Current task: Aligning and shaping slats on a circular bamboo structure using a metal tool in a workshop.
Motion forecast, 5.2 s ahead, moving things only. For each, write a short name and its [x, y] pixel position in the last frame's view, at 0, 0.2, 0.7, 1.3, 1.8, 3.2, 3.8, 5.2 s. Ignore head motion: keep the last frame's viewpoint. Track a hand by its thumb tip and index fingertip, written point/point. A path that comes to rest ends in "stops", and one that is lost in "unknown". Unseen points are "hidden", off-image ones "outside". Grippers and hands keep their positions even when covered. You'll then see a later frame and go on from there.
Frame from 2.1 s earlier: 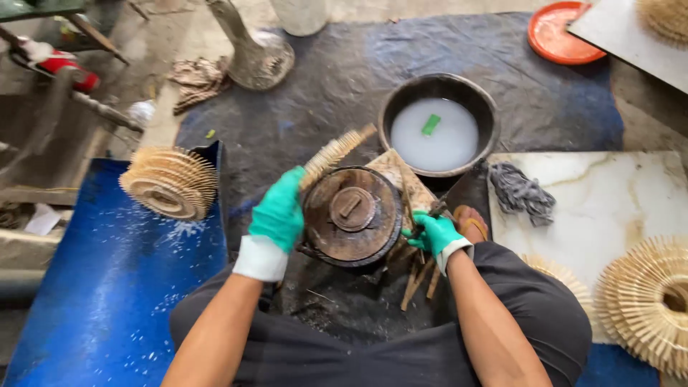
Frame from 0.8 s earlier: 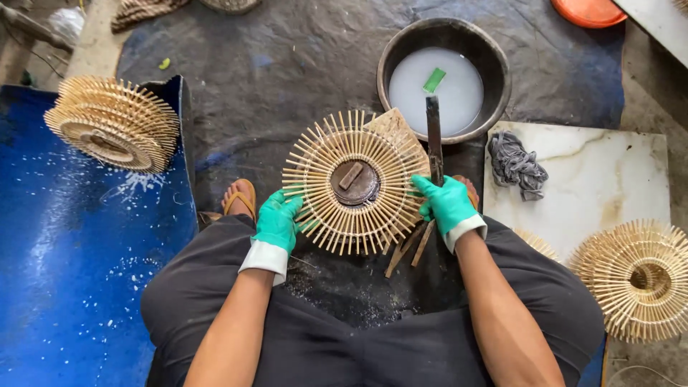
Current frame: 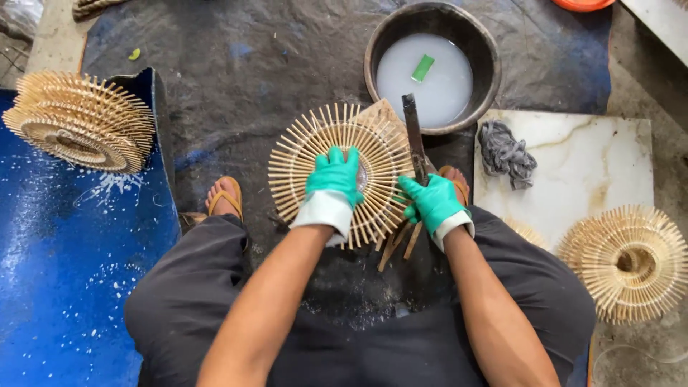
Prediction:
long flat metal tool: [416, 151] [431, 151] [456, 289] [444, 200] [421, 189] [431, 271] [429, 265] [433, 268]
left hand: [360, 196]/[353, 148] [348, 199]/[354, 153] [362, 195]/[331, 158] [360, 201]/[334, 160] [363, 199]/[339, 156] [365, 184]/[370, 159] stops
right hand: [403, 176]/[410, 183] [421, 173]/[418, 183] [458, 253]/[460, 224] [417, 189]/[437, 177] [401, 179]/[417, 166] [427, 245]/[424, 231] stops

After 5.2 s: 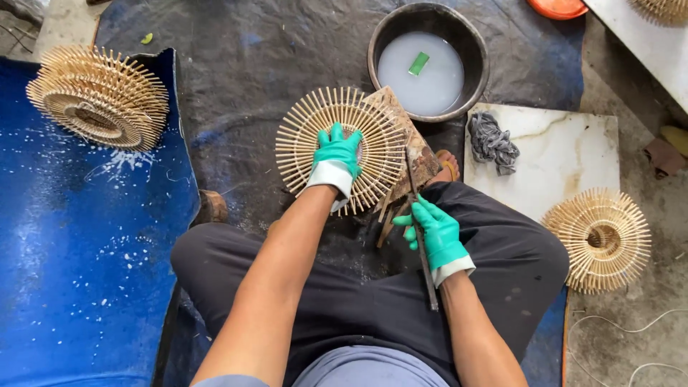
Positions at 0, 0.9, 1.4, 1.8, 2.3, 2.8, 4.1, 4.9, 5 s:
left hand: [354, 171]/[359, 135] [354, 171]/[361, 134] [354, 161]/[356, 125] [355, 168]/[360, 136] [351, 162]/[356, 129] [349, 171]/[361, 134] [348, 164]/[370, 150] [346, 163]/[364, 138] [351, 162]/[364, 135]
right hand: [417, 206]/[413, 196] [419, 204]/[414, 193] [422, 204]/[416, 196] [420, 204]/[417, 192] [425, 203]/[421, 193] [425, 202]/[422, 191] [430, 202]/[427, 191] [425, 207]/[421, 197] [425, 208]/[422, 197]

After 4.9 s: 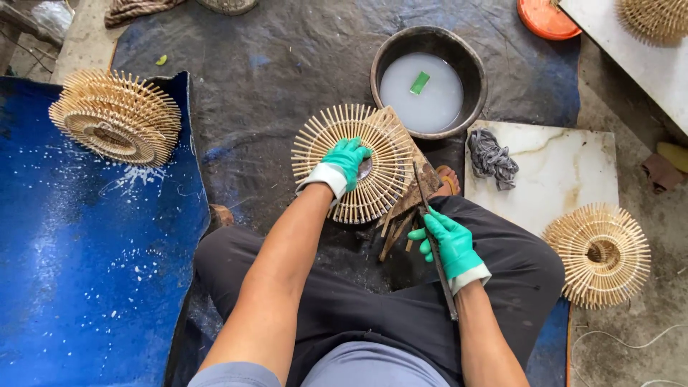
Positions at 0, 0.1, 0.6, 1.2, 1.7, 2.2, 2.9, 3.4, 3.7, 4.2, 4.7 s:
long flat metal tool: [433, 241] [431, 242] [428, 240] [420, 251] [422, 247] [424, 247] [425, 240] [429, 239] stops
left hand: [351, 176]/[369, 152] [357, 174]/[368, 149] [348, 184]/[364, 150] [365, 180]/[351, 145] [357, 167]/[358, 148] [368, 185]/[353, 144] [368, 175]/[354, 142] [363, 174]/[357, 144] [367, 172]/[357, 147] [365, 178]/[364, 148] [364, 174]/[368, 153]

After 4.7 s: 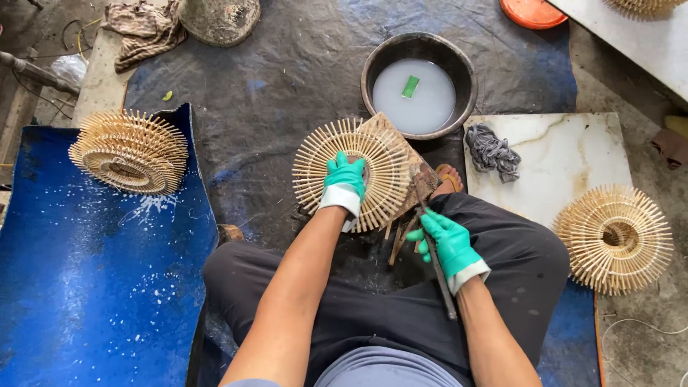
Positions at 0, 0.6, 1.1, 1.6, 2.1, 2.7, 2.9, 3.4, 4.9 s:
long flat metal tool: [432, 245] [432, 242] [429, 244] [431, 243] [432, 243] [430, 244] [430, 244] [428, 239] [387, 224]
round wooden turntable: [354, 175] [352, 176] [351, 178] [352, 177] [350, 178] [350, 177] [349, 175] [349, 174] [362, 198]
left hand: [360, 186]/[362, 165] [360, 186]/[354, 166] [357, 183]/[358, 163] [358, 189]/[348, 160] [355, 179]/[352, 163] [352, 181]/[354, 160] [352, 178]/[353, 159] [352, 179]/[355, 162] [325, 202]/[324, 197]
right hand: [426, 218]/[420, 211] [425, 217]/[420, 211] [422, 218]/[416, 212] [428, 216]/[422, 210] [425, 219]/[420, 213] [424, 217]/[419, 210] [422, 218]/[417, 212] [425, 214]/[419, 207] [385, 217]/[382, 205]

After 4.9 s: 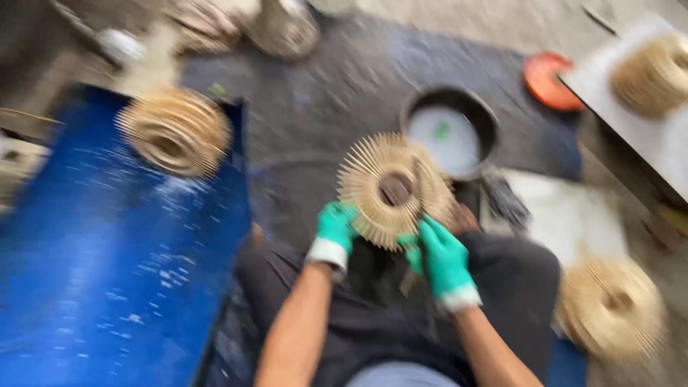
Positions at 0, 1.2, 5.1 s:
spoked bamboo disc: [393, 190] outside hidden
long flat metal tool: [424, 236] [633, 263] hidden
left hand: [355, 209]/[355, 205] [529, 260]/[540, 244] [194, 154]/[170, 147]
right hand: [424, 229]/[419, 218] [620, 271]/[620, 257] unknown

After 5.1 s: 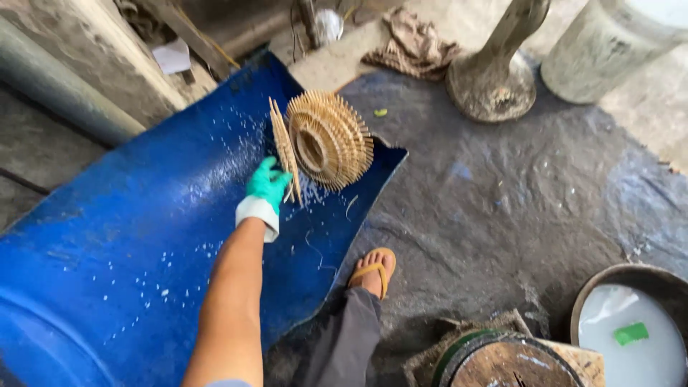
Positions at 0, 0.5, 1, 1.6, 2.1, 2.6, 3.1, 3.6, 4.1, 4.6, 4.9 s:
spoked bamboo disc: [285, 151] [238, 146] [261, 192] outside outside outside outside outside outside outside outside
left hand: [289, 175]/[274, 158] [231, 168]/[236, 169] [205, 241]/[201, 219] outside/[444, 377] outside/[495, 385] outside outside outside outside/[510, 386] outside outside

